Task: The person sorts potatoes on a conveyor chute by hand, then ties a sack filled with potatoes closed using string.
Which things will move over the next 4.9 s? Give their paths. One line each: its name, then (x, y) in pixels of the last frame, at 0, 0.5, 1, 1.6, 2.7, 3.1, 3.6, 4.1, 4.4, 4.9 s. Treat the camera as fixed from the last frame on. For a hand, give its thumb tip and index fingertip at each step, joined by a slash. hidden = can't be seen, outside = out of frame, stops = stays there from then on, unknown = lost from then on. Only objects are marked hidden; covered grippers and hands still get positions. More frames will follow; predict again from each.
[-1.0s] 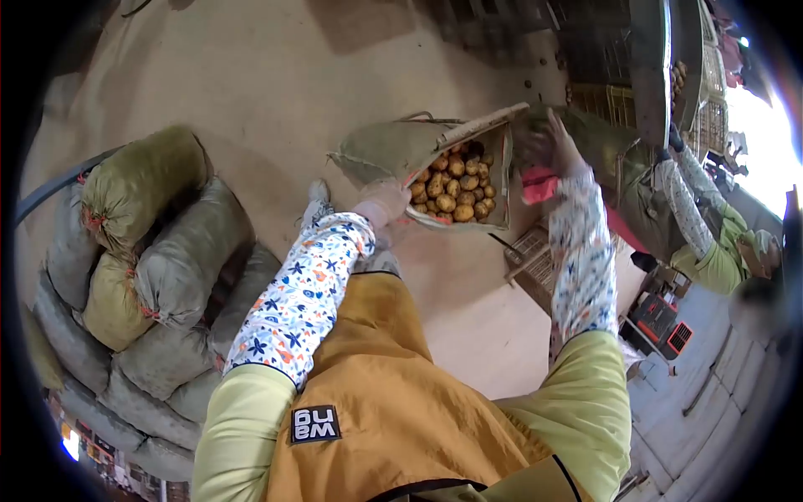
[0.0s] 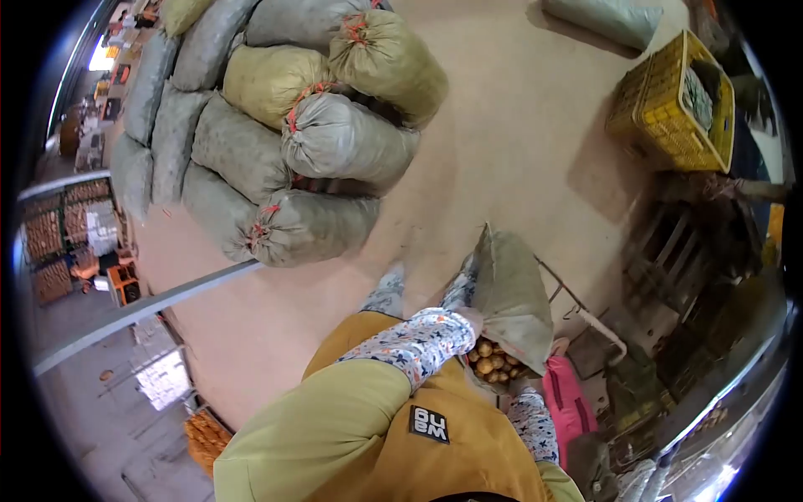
grey-green drawstring sack of potatoes: (508, 314) (448, 310) (275, 335) (268, 290) (233, 284) (221, 287) (213, 276) (229, 274) (237, 273) (236, 275)
left hand: (479, 334)/(472, 331) (389, 329)/(390, 327) (250, 352)/(255, 347) (250, 319)/(253, 316) (226, 312)/(229, 309) (223, 308)/(226, 309) (224, 298)/(212, 284) (239, 290)/(239, 289) (233, 290)/(231, 286) (240, 303)/(240, 301)
right hand: (505, 371)/(511, 365) (511, 370)/(515, 365) (333, 348)/(335, 350) (293, 282)/(299, 283) (245, 266)/(247, 268) (215, 302)/(220, 308) (212, 295)/(215, 295) (224, 291)/(222, 286) (244, 300)/(247, 304) (235, 286)/(238, 280)

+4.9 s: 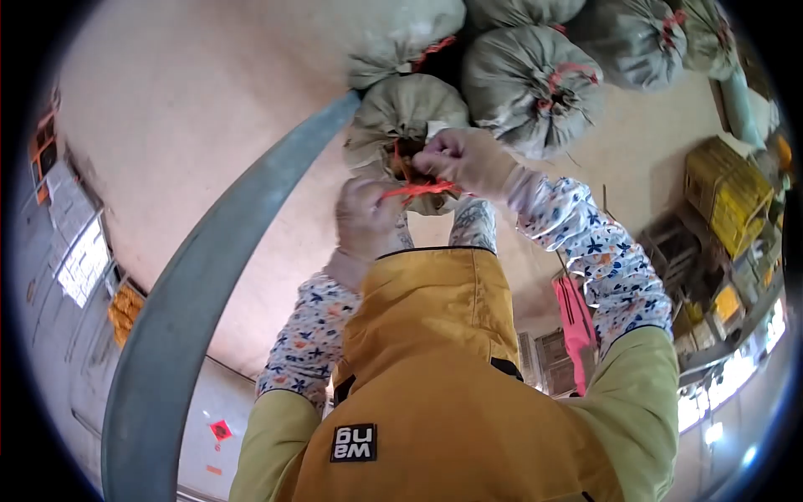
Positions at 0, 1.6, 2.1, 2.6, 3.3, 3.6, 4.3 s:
grey-green drawstring sack of potatoes: (405, 136) (423, 134) (426, 122) (430, 122) (419, 131) (423, 130) (423, 147)
left hand: (393, 199)/(390, 194) (410, 155)/(412, 155) (393, 149)/(393, 143) (413, 145)/(424, 149) (407, 160)/(394, 142) (415, 176)/(406, 170) (374, 221)/(370, 228)
right hand: (435, 175)/(430, 155) (451, 151)/(461, 160) (378, 147)/(372, 128) (410, 166)/(415, 153) (425, 165)/(414, 164) (416, 155)/(408, 157) (541, 322)/(544, 320)

